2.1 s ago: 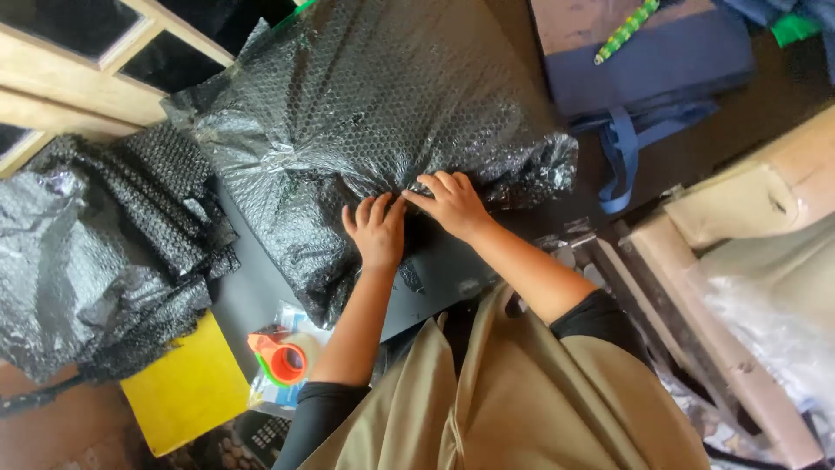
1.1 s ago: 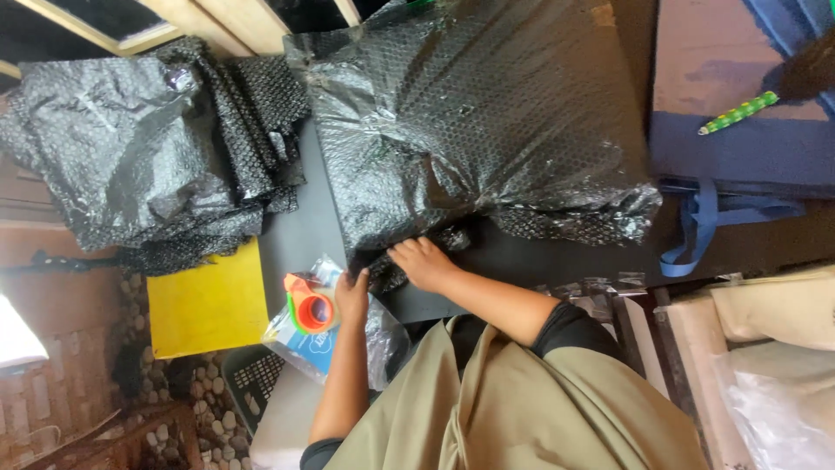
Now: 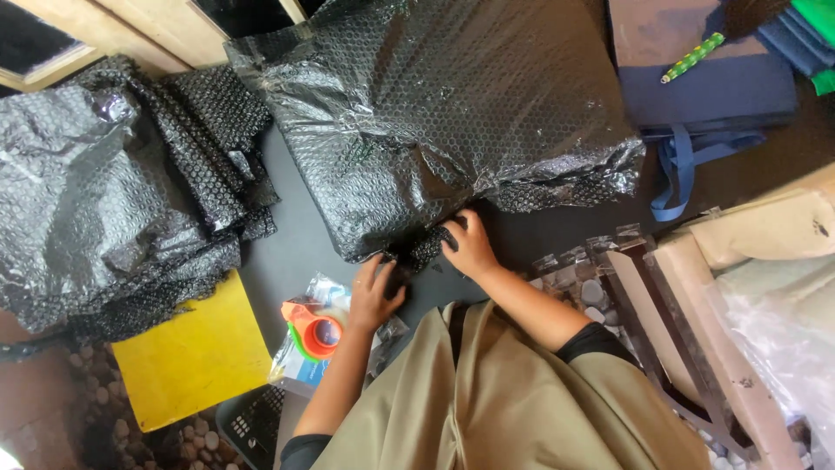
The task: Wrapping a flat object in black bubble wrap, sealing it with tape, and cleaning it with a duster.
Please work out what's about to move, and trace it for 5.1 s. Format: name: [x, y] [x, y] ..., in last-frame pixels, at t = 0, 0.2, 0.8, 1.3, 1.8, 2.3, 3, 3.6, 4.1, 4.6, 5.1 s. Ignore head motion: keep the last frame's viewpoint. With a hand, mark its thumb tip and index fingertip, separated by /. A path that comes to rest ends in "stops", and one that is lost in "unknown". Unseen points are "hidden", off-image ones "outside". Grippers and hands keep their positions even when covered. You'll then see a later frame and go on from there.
black bubble-wrapped package: [437, 94] [438, 97] [437, 98] [436, 102] [432, 101] [437, 101] [443, 97] [462, 93] [458, 101] stops
left hand: [402, 284]/[395, 261] [394, 273]/[398, 263] [368, 261]/[367, 258] [366, 263]/[364, 265] [380, 267]/[382, 258] [377, 258]/[363, 258] [366, 237]/[359, 246] [385, 246]/[378, 254] stops
right hand: [444, 240]/[445, 224] [444, 244]/[438, 231] [414, 258]/[410, 247] [413, 251]/[401, 238] [410, 251]/[409, 252] [405, 232]/[405, 236] [449, 228]/[447, 225] [448, 231]/[449, 236] [441, 244]/[437, 228] [656, 232]/[662, 225] [644, 235]/[647, 237]

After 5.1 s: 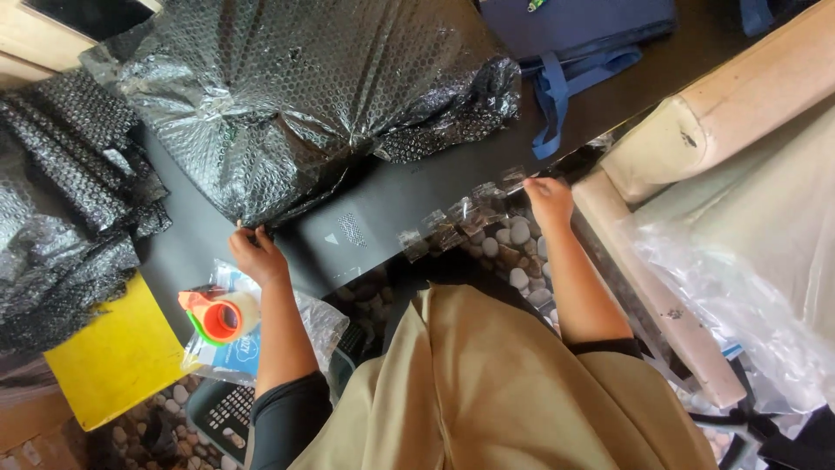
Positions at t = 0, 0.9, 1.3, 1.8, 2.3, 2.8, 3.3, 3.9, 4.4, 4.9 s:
black bubble-wrapped package: [307, 72] [302, 75] [301, 69] [302, 62] [304, 63] [308, 54] [307, 52] [308, 50] [309, 56] [305, 64]
right hand: [521, 180]/[529, 182] [502, 173]/[505, 174] [549, 179]/[547, 170] [526, 189]/[532, 179] [517, 184]/[528, 179] [525, 181]/[532, 180] [527, 181]/[532, 181] [527, 187]/[533, 183] [525, 190]/[540, 182] [561, 218]/[560, 215]

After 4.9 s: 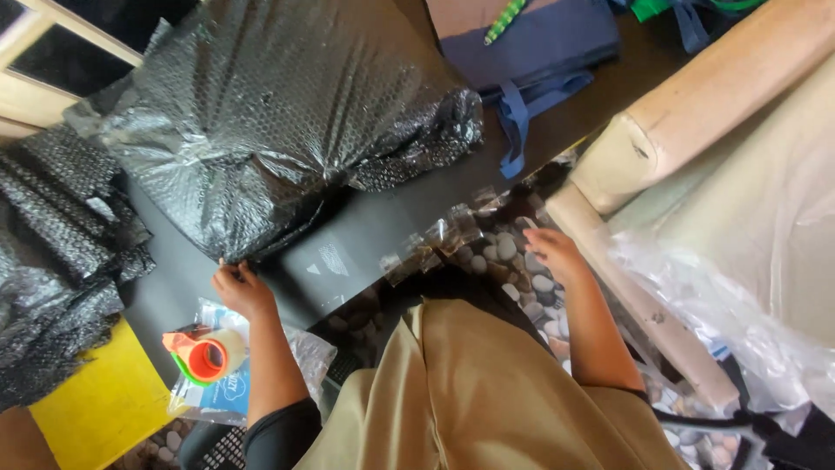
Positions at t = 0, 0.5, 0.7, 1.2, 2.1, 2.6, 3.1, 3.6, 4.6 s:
black bubble-wrapped package: [274, 107] [279, 101] [278, 99] [281, 99] [279, 100] [276, 96] [275, 98] [268, 104] [262, 93]
strip of clear tape: hidden [485, 199] [485, 199] [483, 198] [496, 216] [342, 244] [250, 261] [242, 255] [245, 256]
left hand: [239, 262]/[235, 272] [241, 263]/[235, 273] [240, 263]/[235, 273] [239, 262]/[235, 273] [237, 262]/[233, 272] [243, 261]/[232, 268] [248, 264]/[236, 264] [245, 253]/[209, 264] [240, 247]/[208, 258]
right hand: [528, 234]/[529, 231] [497, 212]/[506, 200] [503, 204]/[510, 196] [487, 198]/[497, 200] [503, 220]/[505, 220] [346, 249]/[350, 239] [256, 258]/[260, 251] [249, 256]/[253, 249] [262, 259]/[273, 251]

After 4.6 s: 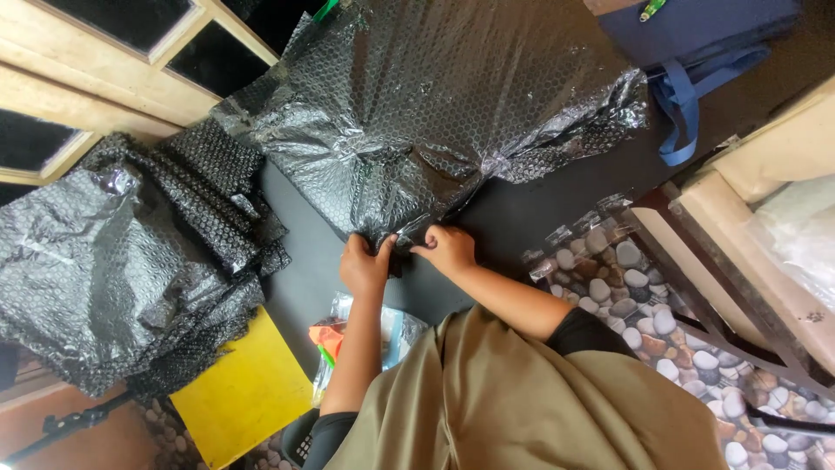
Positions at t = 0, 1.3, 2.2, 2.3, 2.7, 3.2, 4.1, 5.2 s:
black bubble-wrapped package: [431, 81] [466, 76] [451, 90] [455, 85] [460, 99] [465, 88] [457, 102] [452, 94]
left hand: [397, 239]/[367, 250] [483, 196]/[470, 190] [548, 151]/[555, 141] [546, 158]/[552, 155] [542, 211]/[553, 175] [550, 183]/[557, 176] [544, 196]/[551, 176] [595, 197]/[598, 195]
right hand: [416, 251]/[431, 242] [682, 173]/[687, 168] [647, 103]/[666, 79] [620, 105]/[637, 83] [615, 186]/[628, 163] [636, 194]/[638, 150] [641, 149]/[646, 141] [647, 150]/[645, 137]

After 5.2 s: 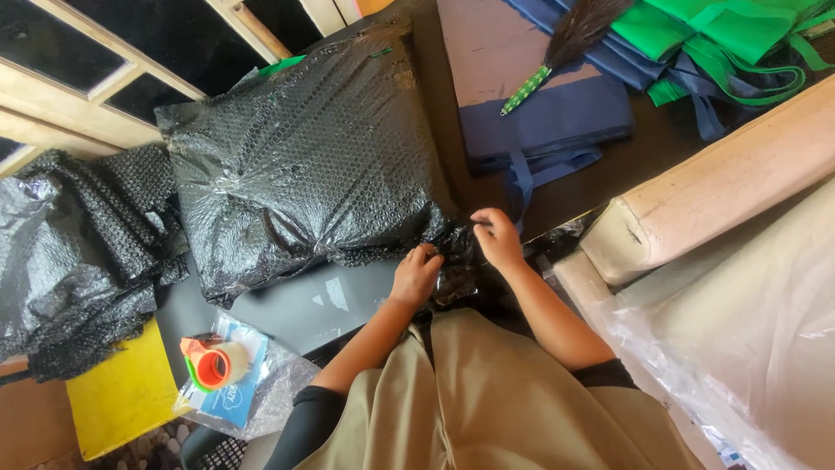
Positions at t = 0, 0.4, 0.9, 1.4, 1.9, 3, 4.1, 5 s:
strip of clear tape: hidden hidden hidden hidden hidden [427, 222] [426, 186] hidden
left hand: [437, 261]/[439, 260] [435, 257]/[447, 252] [428, 232]/[420, 223] [423, 221]/[423, 210] [419, 212]/[424, 202] [421, 218]/[415, 204] [427, 224]/[429, 205] [309, 358]/[307, 350]
right hand: [477, 226]/[474, 216] [443, 255]/[433, 228] [436, 233]/[433, 216] [430, 208]/[437, 212] [454, 236]/[455, 229] [433, 229]/[438, 213] [426, 184]/[442, 161] [414, 218]/[406, 184]

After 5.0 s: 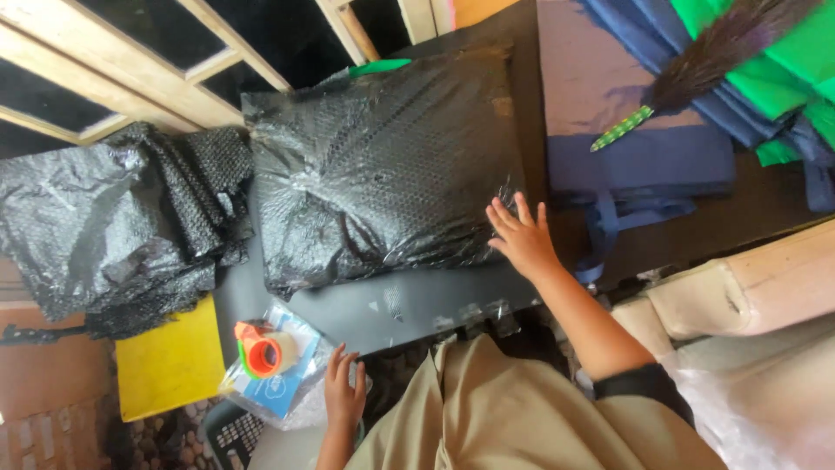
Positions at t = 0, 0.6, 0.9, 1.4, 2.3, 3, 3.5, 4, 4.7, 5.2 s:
black bubble-wrapped package: [385, 170] [383, 172] [383, 172] [373, 183] [409, 224] [404, 180] [386, 199] stops
left hand: [360, 364]/[359, 355] [321, 353]/[324, 344] [349, 311]/[354, 306] [400, 260]/[406, 281] [390, 312]/[357, 313] [317, 288]/[344, 288] [317, 318]/[281, 331] [425, 301]/[420, 303] [354, 309]/[358, 329] [347, 298]/[352, 294]
right hand: [489, 243]/[486, 207] [566, 273]/[576, 256] [562, 211]/[571, 196] [501, 207]/[517, 210] [557, 249]/[574, 238] [377, 337]/[374, 328] [461, 268]/[436, 261] [500, 289]/[428, 296] [457, 306]/[465, 302] [471, 239]/[476, 247]

